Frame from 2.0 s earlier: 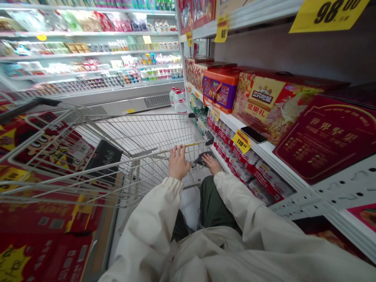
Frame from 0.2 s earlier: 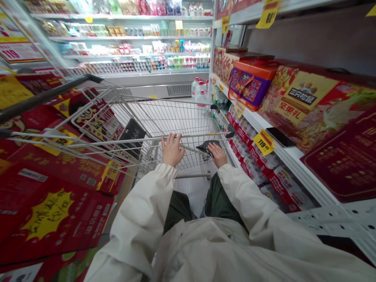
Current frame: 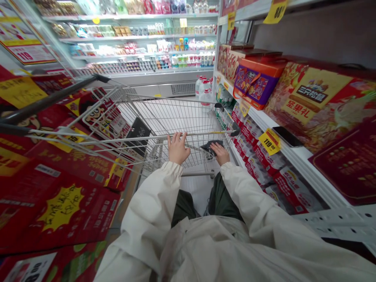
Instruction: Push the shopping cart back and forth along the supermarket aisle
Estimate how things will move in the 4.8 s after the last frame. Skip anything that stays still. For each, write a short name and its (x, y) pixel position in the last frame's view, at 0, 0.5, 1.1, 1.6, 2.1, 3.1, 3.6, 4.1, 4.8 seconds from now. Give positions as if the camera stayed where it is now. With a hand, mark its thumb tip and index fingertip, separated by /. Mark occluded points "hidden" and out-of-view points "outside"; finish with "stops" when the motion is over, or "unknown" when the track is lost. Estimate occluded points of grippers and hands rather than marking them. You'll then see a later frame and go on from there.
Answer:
metal wire shopping cart: (157, 133) (159, 133) (159, 132) (159, 131) (160, 131) (162, 133) (163, 135) stops
dark gray cloth: (210, 146) (206, 144) (203, 146) (199, 145) (199, 145) (197, 150) (197, 155) (192, 153) (191, 152)
left hand: (186, 147)/(187, 133) (190, 147)/(189, 132) (172, 148)/(172, 133) (178, 149)/(174, 133) (181, 150)/(176, 133) (186, 151)/(183, 134) (184, 158)/(181, 140) (174, 160)/(171, 143) (178, 162)/(173, 142)
right hand: (218, 153)/(209, 145) (214, 150)/(206, 145) (211, 152)/(202, 145) (208, 153)/(199, 146) (208, 152)/(199, 145) (205, 156)/(195, 150) (205, 160)/(194, 155) (200, 158)/(189, 152) (199, 158)/(189, 152)

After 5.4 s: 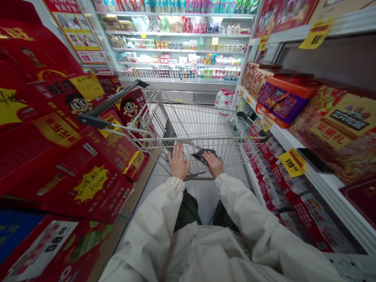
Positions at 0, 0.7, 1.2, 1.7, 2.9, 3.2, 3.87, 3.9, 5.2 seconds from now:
dark gray cloth: (204, 155) (201, 151) (200, 156) (202, 160) (198, 159) (195, 150) (199, 159) stops
left hand: (186, 161)/(183, 144) (189, 162)/(186, 144) (192, 161)/(188, 145) (189, 163)/(189, 147) (188, 163)/(187, 146) (183, 163)/(179, 147) (178, 163)/(175, 146) (178, 163)/(175, 146) (184, 162)/(180, 145)
right hand: (211, 163)/(202, 155) (208, 159)/(198, 151) (208, 161)/(198, 155) (210, 166)/(200, 160) (204, 164)/(195, 159) (202, 157)/(192, 150) (206, 164)/(196, 158) stops

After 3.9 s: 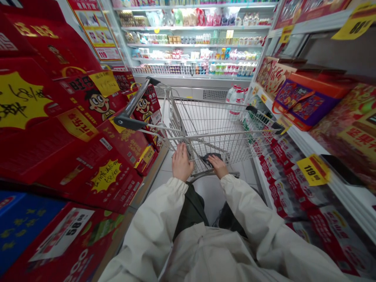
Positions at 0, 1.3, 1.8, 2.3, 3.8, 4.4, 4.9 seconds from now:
dark gray cloth: (209, 158) (207, 158) (200, 142) (197, 145) (199, 153) (202, 157) (202, 142)
left hand: (189, 162)/(186, 144) (195, 161)/(191, 143) (193, 161)/(194, 148) (180, 159)/(170, 139) (184, 156)/(184, 142) (187, 158)/(189, 143) (189, 158)/(190, 142)
right hand: (217, 165)/(206, 157) (216, 162)/(205, 159) (207, 150)/(195, 144) (206, 154)/(193, 146) (205, 159)/(195, 154) (211, 161)/(199, 158) (209, 151)/(198, 144)

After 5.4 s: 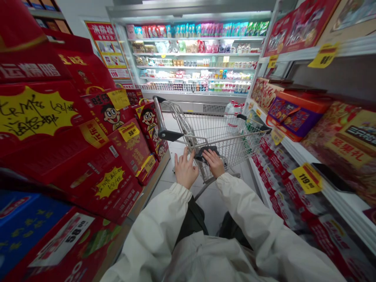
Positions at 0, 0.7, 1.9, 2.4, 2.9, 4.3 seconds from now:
metal wire shopping cart: (207, 143) (208, 140) (211, 139) (210, 139) (210, 139) (212, 137)
dark gray cloth: (205, 153) (210, 147) (209, 134) (205, 140) (205, 135) (222, 136)
left hand: (194, 167)/(194, 151) (199, 167)/(198, 150) (209, 165)/(209, 148) (211, 161)/(210, 155) (208, 160)/(209, 152) (191, 147)/(197, 124)
right hand: (211, 160)/(201, 154) (217, 157)/(207, 147) (216, 145)/(208, 132) (211, 148)/(201, 143) (207, 144)/(198, 139) (228, 147)/(218, 138)

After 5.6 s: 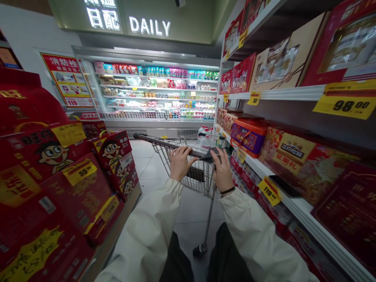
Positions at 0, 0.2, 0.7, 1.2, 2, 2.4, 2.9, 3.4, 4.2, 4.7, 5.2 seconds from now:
metal wire shopping cart: (194, 159) (196, 161) (197, 161) (194, 160) (191, 159) (191, 160) (192, 160) (194, 160) (198, 161) (200, 161) (201, 162)
dark gray cloth: (213, 154) (221, 156) (245, 153) (207, 154) (206, 155) (206, 156) (205, 155) (227, 151) (229, 153) (236, 151) (227, 153)
left hand: (195, 156)/(193, 150) (204, 157)/(201, 150) (215, 158)/(214, 149) (200, 162)/(204, 147) (199, 163)/(203, 150) (200, 163)/(204, 150) (199, 162)/(204, 148) (180, 155)/(180, 151) (188, 156)/(188, 150) (193, 158)/(194, 150) (176, 162)/(176, 151)
right hand: (217, 167)/(209, 151) (227, 167)/(219, 152) (249, 159)/(244, 146) (208, 162)/(211, 143) (207, 137)/(209, 144) (208, 137)/(211, 143) (205, 155)/(203, 146) (227, 158)/(224, 150) (232, 156)/(233, 147) (239, 156)/(236, 148) (230, 157)/(231, 147)

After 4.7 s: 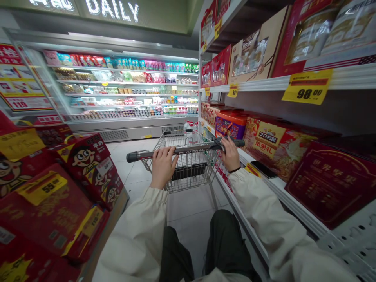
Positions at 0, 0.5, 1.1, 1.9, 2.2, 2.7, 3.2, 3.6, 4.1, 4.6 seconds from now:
dark gray cloth: (219, 144) (211, 147) (188, 149) (160, 153) (147, 160) (153, 160) (164, 159) (180, 154) (181, 155) (195, 150)
left hand: (177, 156)/(178, 148) (160, 162)/(159, 152) (151, 167)/(153, 152) (142, 171)/(141, 151) (137, 172)/(137, 152) (141, 173)/(146, 154) (150, 173)/(156, 155) (156, 172)/(157, 154) stops
right hand: (222, 149)/(219, 141) (214, 151)/(214, 141) (195, 155)/(191, 144) (149, 160)/(154, 147) (143, 159)/(144, 154) (156, 157)/(154, 151) (168, 156)/(165, 151) (179, 160)/(183, 144) (193, 161)/(184, 150) (203, 158)/(198, 145)

